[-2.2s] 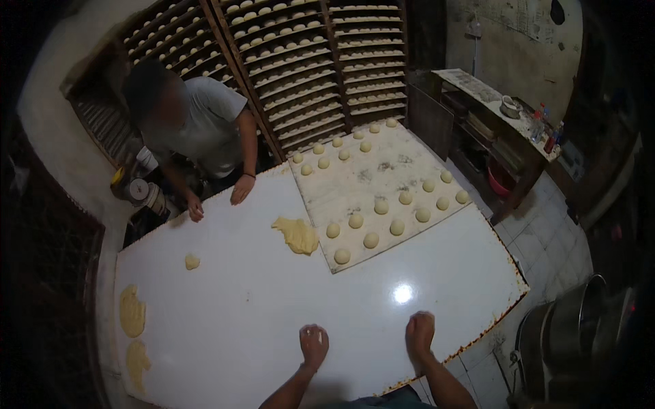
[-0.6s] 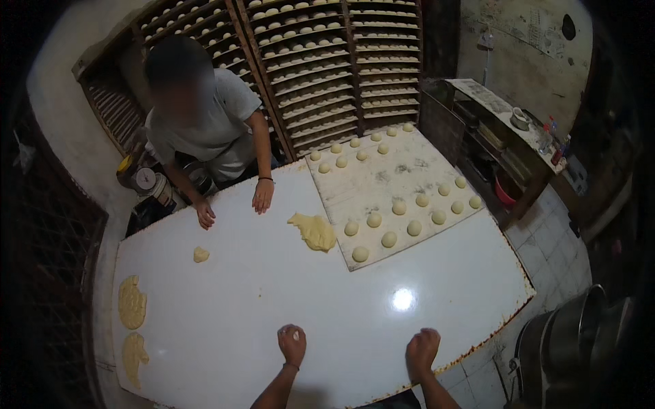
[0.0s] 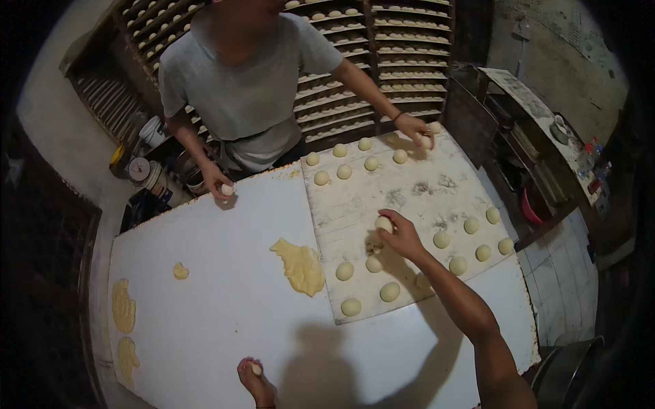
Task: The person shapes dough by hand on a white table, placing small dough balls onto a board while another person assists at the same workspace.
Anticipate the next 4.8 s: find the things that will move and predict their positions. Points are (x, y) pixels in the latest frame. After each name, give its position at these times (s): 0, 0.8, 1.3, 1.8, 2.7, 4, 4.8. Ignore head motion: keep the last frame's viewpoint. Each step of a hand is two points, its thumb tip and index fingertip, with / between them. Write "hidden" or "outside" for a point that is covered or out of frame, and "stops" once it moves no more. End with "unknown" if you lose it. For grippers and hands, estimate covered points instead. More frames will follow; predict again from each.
small dough ball: (384, 224) (361, 212) stops
small dough ball: (256, 369) (333, 218) stops
small dough ball: hidden hidden hidden (204, 371) (427, 399) (452, 378) (422, 398)
small dough ball: hidden hidden hidden (177, 365) (316, 397) (280, 364) (295, 376)
left hand: (252, 361)/(249, 357) (286, 363)/(276, 352) (144, 361)/(146, 369) (169, 365)/(171, 361) (308, 383)/(301, 373) (297, 365)/(296, 367) (294, 373)/(292, 374)
right hand: (381, 230)/(382, 214) (389, 359)/(389, 350) (268, 347)/(272, 342) (221, 362)/(225, 357) (450, 401)/(461, 391) (440, 383)/(442, 382) (417, 396)/(421, 395)

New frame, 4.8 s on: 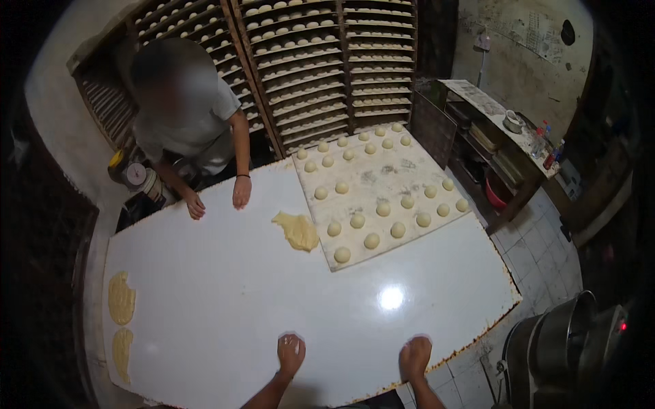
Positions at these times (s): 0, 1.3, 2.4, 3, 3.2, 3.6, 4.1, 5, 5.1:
small dough ball: (416, 351) (376, 170) (376, 170) (376, 170) (376, 170) hidden hidden hidden hidden
small dough ball: (293, 346) (347, 178) (347, 178) (347, 178) (347, 178) hidden hidden hidden hidden
small dough ball: hidden hidden (135, 339) (271, 364) (337, 364) (434, 347) (457, 324) (439, 337) (445, 314)
small dough ball: hidden hidden (134, 344) (268, 367) (317, 374) (339, 365) (292, 330) (287, 351) (277, 329)
left hand: (292, 338)/(290, 339) (353, 238)/(346, 229) (132, 333)/(133, 343) (268, 367)/(269, 360) (312, 381)/(316, 371) (342, 362)/(338, 355) (309, 320)/(307, 323) (297, 339)/(295, 339) (290, 324)/(288, 325)
right hand: (410, 344)/(414, 342) (435, 278)/(433, 278) (266, 322)/(270, 320) (271, 364)/(275, 356) (342, 362)/(346, 351) (426, 345)/(431, 344) (450, 319)/(450, 320) (435, 327)/(435, 327) (438, 314)/(438, 312)

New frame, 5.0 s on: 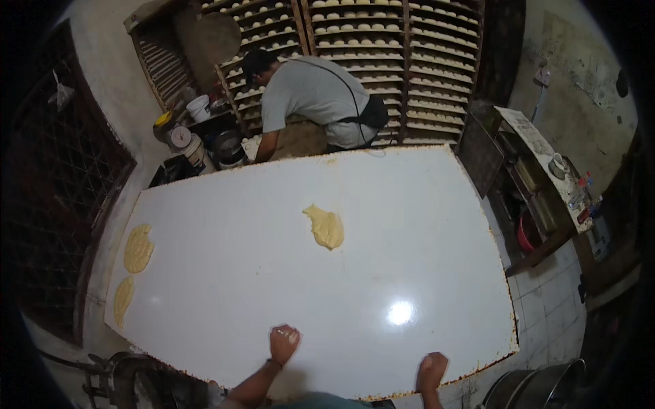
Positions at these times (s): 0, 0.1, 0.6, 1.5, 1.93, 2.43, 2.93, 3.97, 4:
small dough ball: (433, 365) (446, 345) (426, 360) (440, 340) (455, 352) (443, 345) (360, 274) (416, 373) (426, 366)
small dough ball: (288, 336) (285, 313) (288, 329) (276, 309) (320, 252) (326, 268) (279, 337) (286, 352) (280, 342)
left hand: (300, 328)/(299, 328) (298, 312)/(296, 313) (296, 324)/(295, 323) (281, 312)/(275, 309) (328, 252)/(321, 246) (335, 267)/(330, 262) (293, 343)/(292, 343) (301, 351)/(300, 349) (294, 341)/(294, 339)
right hand: (432, 355)/(432, 354) (440, 343)/(440, 341) (431, 350)/(430, 351) (440, 339)/(440, 338) (451, 348)/(451, 348) (455, 334)/(449, 339) (349, 268)/(354, 268) (406, 363)/(408, 362) (413, 356)/(415, 354)

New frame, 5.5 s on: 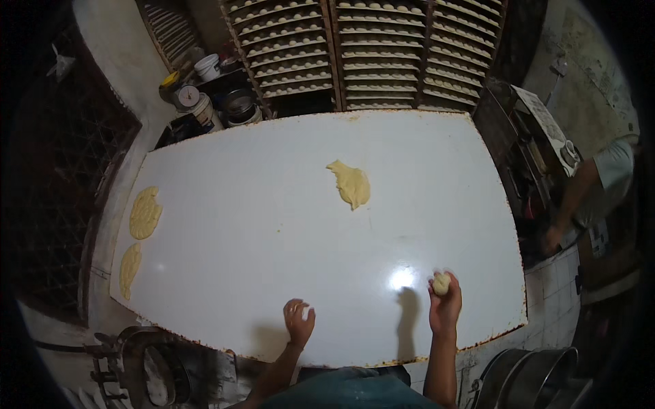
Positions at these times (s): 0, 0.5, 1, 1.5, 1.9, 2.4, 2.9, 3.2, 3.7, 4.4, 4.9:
small dough ball: (441, 283) (350, 234) stops
small dough ball: (304, 313) (298, 251) (343, 253) stops
small dough ball: hidden hidden hidden (140, 273) (171, 285) (294, 320) (421, 346) (431, 355) (433, 321) (428, 326) (441, 330)
small dough ball: hidden hidden hidden (143, 281) (170, 292) (282, 330) (318, 320) (302, 310) (317, 296) (316, 304) (277, 292)
left hand: (303, 306)/(300, 304) (316, 249)/(298, 236) (235, 306)/(218, 299) (140, 268)/(139, 270) (175, 286)/(172, 286) (273, 325)/(278, 311) (311, 303)/(309, 291) (311, 308)/(307, 303) (323, 299)/(320, 296) (318, 301)/(315, 301) (288, 288)/(288, 288)
right hand: (450, 284)/(445, 274) (380, 296)/(394, 279) (350, 334)/(351, 324) (377, 313)/(385, 311) (316, 313)/(323, 311) (276, 321)/(281, 312) (444, 340)/(449, 334) (420, 349)/(423, 346) (428, 321)/(429, 322) (425, 324)/(427, 323) (432, 321)/(433, 320)

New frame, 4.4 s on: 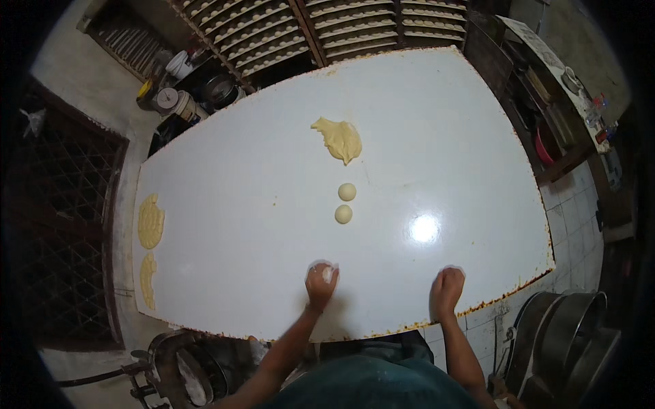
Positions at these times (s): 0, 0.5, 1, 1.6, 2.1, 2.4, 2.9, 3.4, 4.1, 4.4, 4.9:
small dough ball: (448, 279) (463, 281) (430, 288) (422, 284) (425, 301) (400, 212) (355, 207) stops
small dough ball: (326, 273) (285, 269) (298, 281) (286, 271) (264, 267) (267, 274) (367, 274) (370, 272) (378, 254) (371, 261) (394, 212)
left hand: (328, 270)/(325, 270) (295, 262)/(295, 263) (300, 275)/(299, 276) (292, 271)/(291, 271) (271, 261)/(270, 262) (272, 269)/(266, 265) (365, 287)/(353, 262) (263, 311)/(250, 301) (266, 320)/(258, 309) (264, 319)/(256, 310) (239, 304)/(237, 300)
right hand: (445, 277)/(447, 276) (452, 273)/(453, 272) (429, 282)/(430, 282) (423, 281)/(424, 280) (424, 289)/(428, 284) (385, 219)/(400, 199) (407, 259)/(422, 240) (381, 242)/(376, 232) (373, 257)/(372, 256) (363, 262)/(364, 258) (400, 213)/(408, 195)

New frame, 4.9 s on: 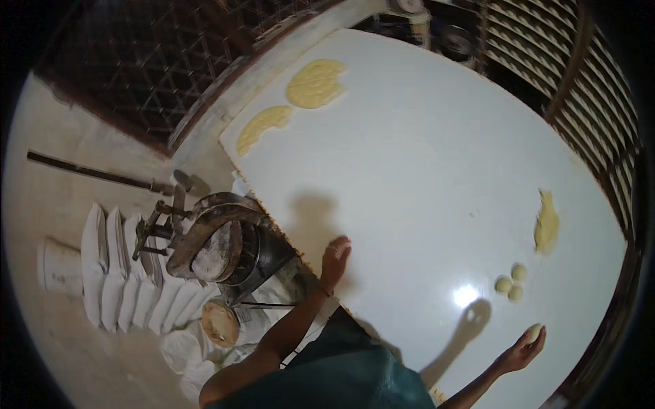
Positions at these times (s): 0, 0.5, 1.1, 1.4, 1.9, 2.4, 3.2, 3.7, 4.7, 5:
small dough ball: (533, 333) (519, 317) (502, 300) stops
small dough ball: hidden hidden (337, 203) (453, 340) (446, 378) (487, 374) (454, 376) (470, 376) (494, 311) (494, 312)
small dough ball: hidden hidden (329, 192) (438, 317) (398, 313) (432, 278) (402, 282) (422, 245) (400, 238) (419, 253)
left hand: (347, 248)/(347, 241) (239, 154)/(227, 166) (324, 194)/(329, 193) (430, 317)/(432, 317) (401, 316)/(407, 312) (436, 290)/(433, 287) (409, 281)/(408, 280) (427, 254)/(425, 250) (407, 242)/(406, 239) (427, 262)/(426, 247)
right hand: (527, 329)/(541, 324) (473, 349)/(481, 351) (412, 291)/(423, 287) (451, 348)/(461, 344) (444, 381)/(454, 379) (480, 372)/(481, 371) (459, 370)/(458, 373) (468, 367)/(468, 367) (482, 313)/(507, 307) (477, 309)/(498, 300)

